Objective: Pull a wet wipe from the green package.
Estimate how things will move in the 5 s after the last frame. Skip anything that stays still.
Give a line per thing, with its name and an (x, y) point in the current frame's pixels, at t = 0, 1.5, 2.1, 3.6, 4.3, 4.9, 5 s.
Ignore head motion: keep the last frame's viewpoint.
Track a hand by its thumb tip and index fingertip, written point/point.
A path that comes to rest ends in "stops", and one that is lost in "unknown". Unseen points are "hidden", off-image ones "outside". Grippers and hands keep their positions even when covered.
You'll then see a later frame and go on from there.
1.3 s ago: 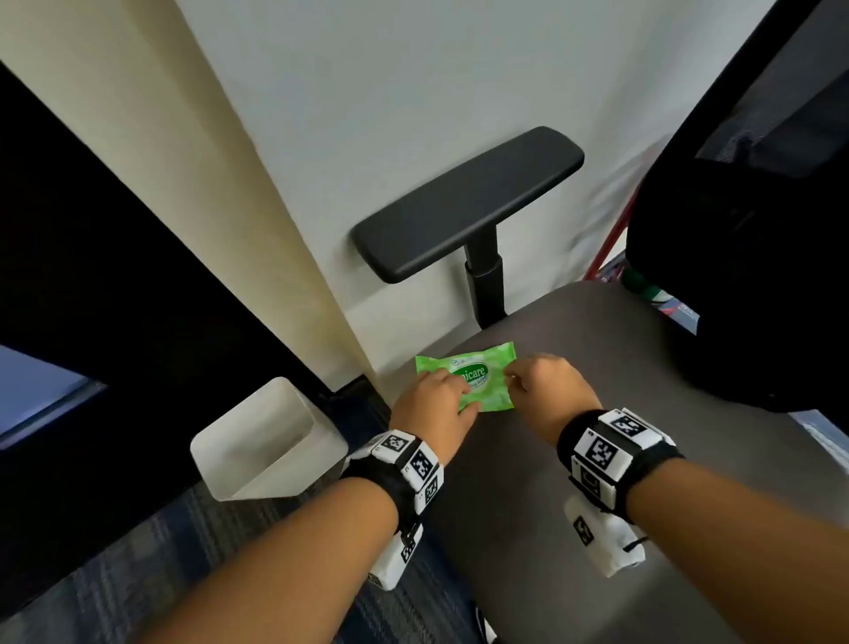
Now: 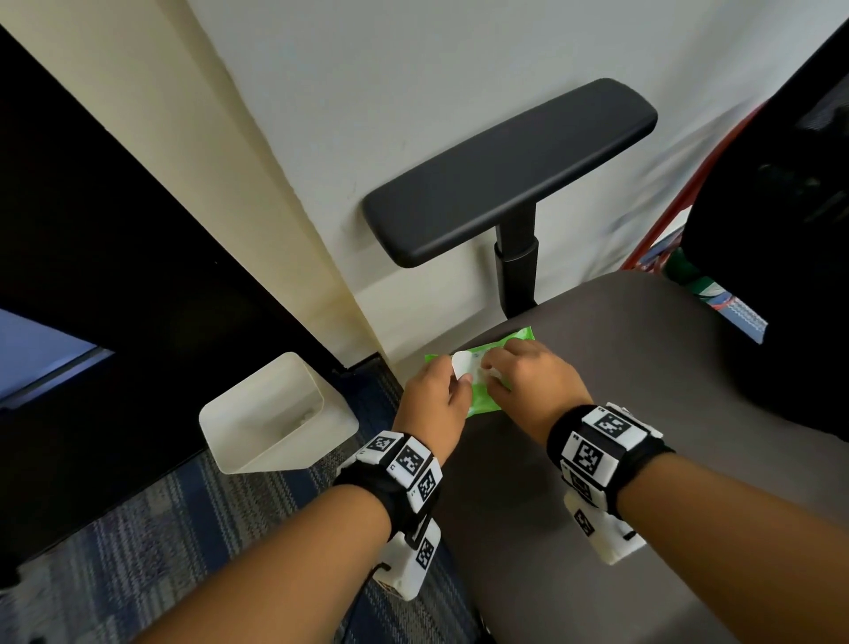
green wet wipe package: (483, 373) (479, 376) (482, 377) (489, 389) (494, 392) (485, 390) (485, 388)
left hand: (466, 373)/(457, 376) (465, 375)/(458, 377) (479, 383)/(467, 390) (477, 383)/(468, 379) (479, 382)/(482, 353) (483, 378)/(483, 373) (478, 381)/(482, 375)
right hand: (492, 376)/(492, 369) (505, 400)/(501, 382) (487, 360)/(488, 364) (478, 364)/(495, 368) (488, 363)/(485, 365) (491, 378)/(489, 362) (489, 386)/(488, 365)

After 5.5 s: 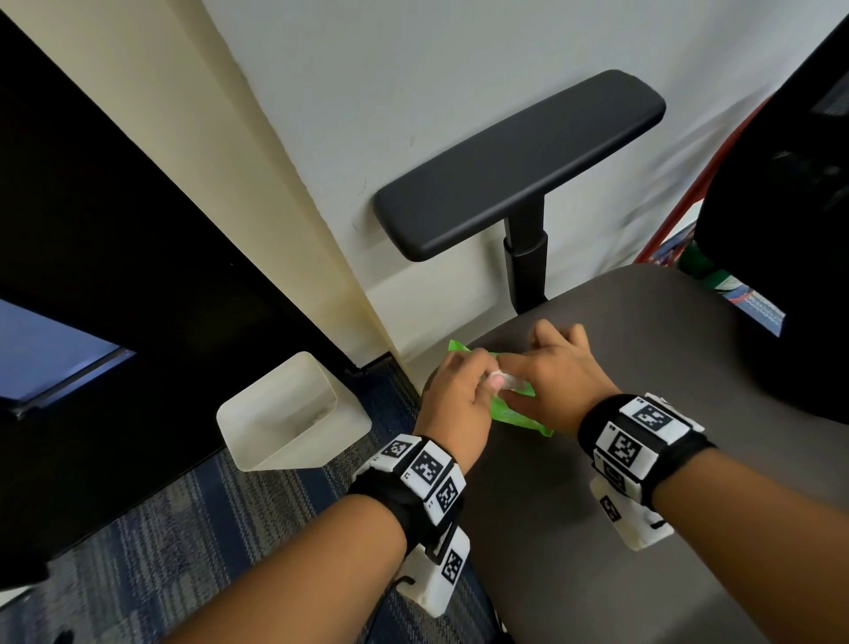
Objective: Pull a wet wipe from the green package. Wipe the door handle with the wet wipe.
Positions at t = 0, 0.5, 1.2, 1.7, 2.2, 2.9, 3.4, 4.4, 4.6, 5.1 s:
green wet wipe package: (503, 396) (511, 403) (479, 399) (496, 385) (486, 383) (386, 519) hidden hidden hidden hidden
white wet wipe: (508, 382) (505, 381) (460, 370) (424, 409) (437, 413) (263, 416) hidden hidden hidden hidden
left hand: (496, 374)/(498, 380) (494, 368)/(492, 371) (431, 344)/(425, 357) (395, 379)/(394, 389) (410, 379)/(409, 386) (245, 375)/(258, 374) unknown
right hand: (501, 395)/(504, 385) (495, 388)/(504, 384) (503, 375)/(488, 342) (506, 431)/(503, 375) (493, 394)/(506, 392) (291, 410)/(234, 314) unknown

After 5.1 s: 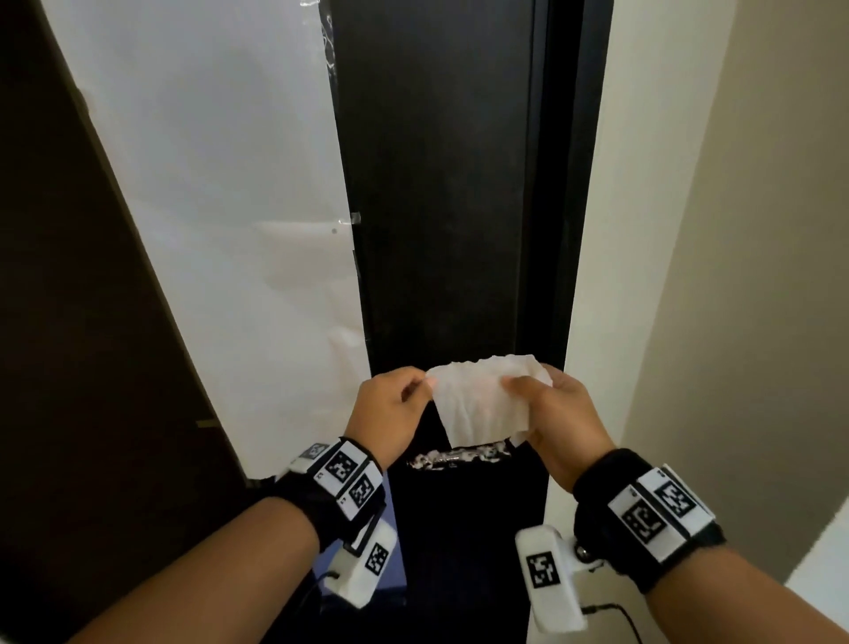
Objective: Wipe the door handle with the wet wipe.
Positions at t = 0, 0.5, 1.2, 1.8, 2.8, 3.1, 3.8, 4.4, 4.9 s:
white wet wipe: (486, 398) (535, 394) (495, 424) (496, 430) (493, 436) (493, 433) (491, 434) (492, 440) (489, 441)
left hand: (429, 378)/(432, 393) (433, 398)/(428, 341) (436, 413)/(425, 341) stops
right hand: (508, 379)/(500, 365) (560, 379)/(535, 365) (488, 429)/(483, 415) (486, 443)/(489, 425) (482, 451)/(484, 431) (475, 457)/(483, 431) (470, 459)/(482, 433) (463, 464)/(476, 437) (455, 462)/(465, 433)

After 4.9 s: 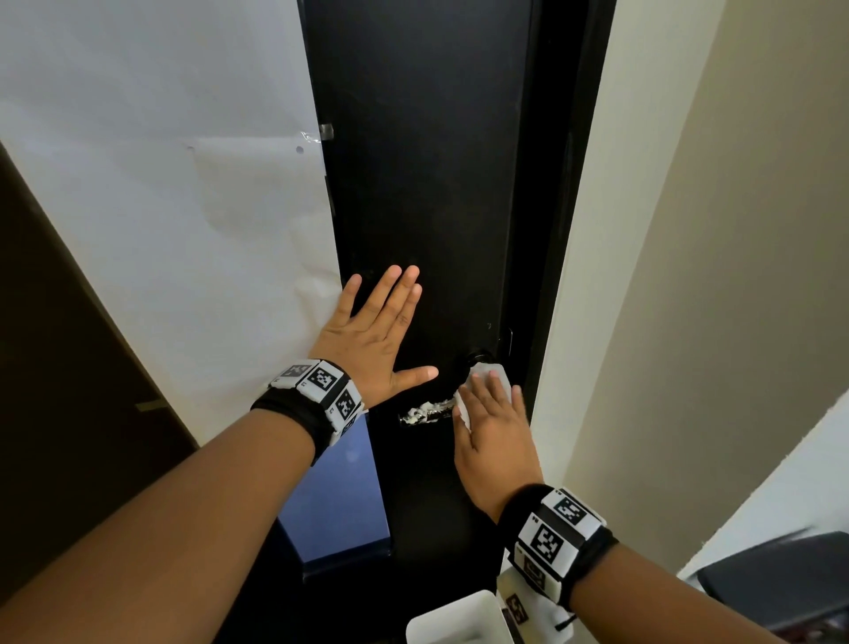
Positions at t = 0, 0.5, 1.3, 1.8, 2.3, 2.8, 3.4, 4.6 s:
white wet wipe: (486, 385) (495, 389) (470, 401) (436, 411) (414, 422) (436, 489) (472, 410) (455, 434)
left hand: (435, 365)/(411, 281) (436, 364)/(412, 281) (434, 361)/(412, 280) (433, 359)/(413, 282) (435, 361)/(412, 283) (440, 356)/(421, 293) (444, 396)/(442, 378) (424, 380)/(403, 404)
right hand: (455, 411)/(457, 381) (449, 407)/(453, 378) (416, 418)/(418, 392) (385, 420)/(379, 408) (368, 443)/(357, 437) (456, 437)/(429, 460) (473, 369)/(464, 377) (474, 384)/(480, 415)

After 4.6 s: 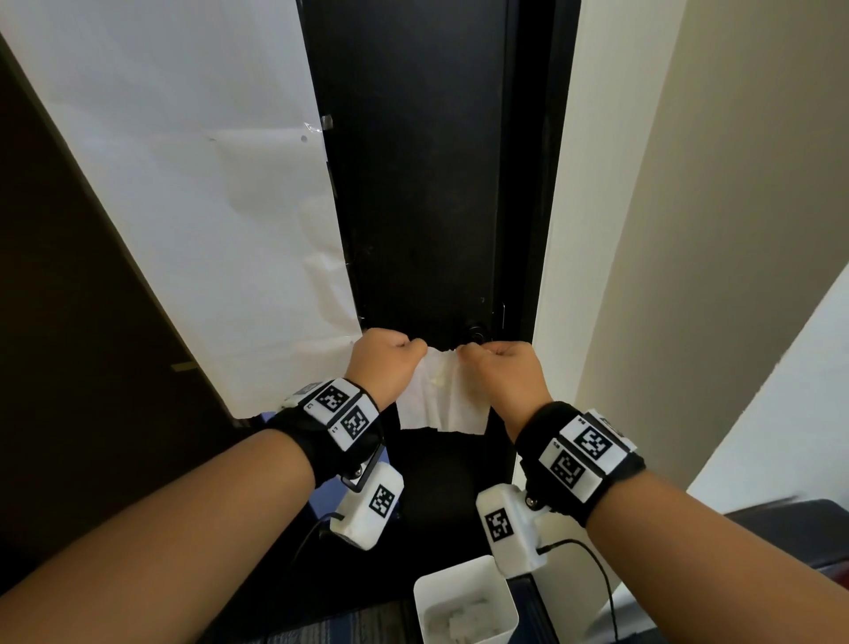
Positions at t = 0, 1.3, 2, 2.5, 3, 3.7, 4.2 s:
white wet wipe: (443, 390) (456, 384) (458, 408) (470, 385) (477, 329) (480, 349) (485, 356)
left hand: (417, 345)/(396, 362) (452, 358)/(443, 367) (465, 388)/(455, 390) (462, 355)/(464, 340) (433, 333)/(416, 280) stops
right hand: (462, 348)/(466, 375) (474, 370)/(466, 354) (455, 369)/(456, 370) (469, 347)/(457, 352) (484, 324)/(478, 317) (475, 366)/(470, 350) (466, 371)/(469, 350)

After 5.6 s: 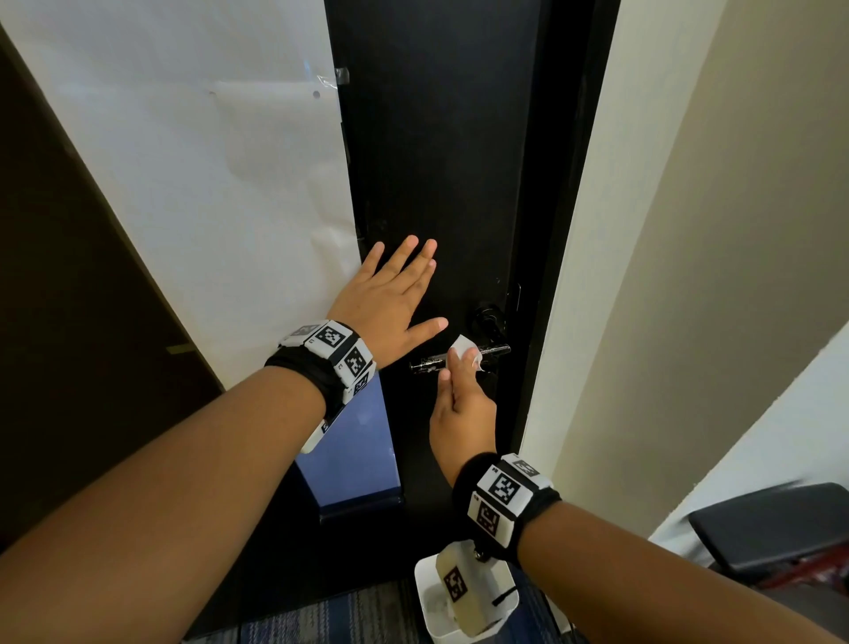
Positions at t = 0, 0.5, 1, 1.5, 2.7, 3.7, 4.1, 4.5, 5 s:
white wet wipe: (464, 352) (433, 362) (403, 376) (438, 406) (450, 357) (449, 351) (460, 358) (503, 290) (477, 361)
left hand: (446, 317)/(434, 257) (445, 317)/(433, 259) (445, 318)/(433, 258) (439, 307)/(439, 282) (430, 329)/(431, 324) (427, 305)/(444, 324) (457, 344)/(456, 320) (420, 318)/(427, 285) (424, 318)/(424, 267)
right hand: (443, 374)/(451, 347) (414, 389)/(421, 359) (396, 399)/(393, 371) (455, 367)/(427, 377) (474, 338)/(465, 325) (481, 339)/(467, 336) (469, 336)/(448, 336) (514, 280)/(502, 272) (486, 352)/(473, 351)

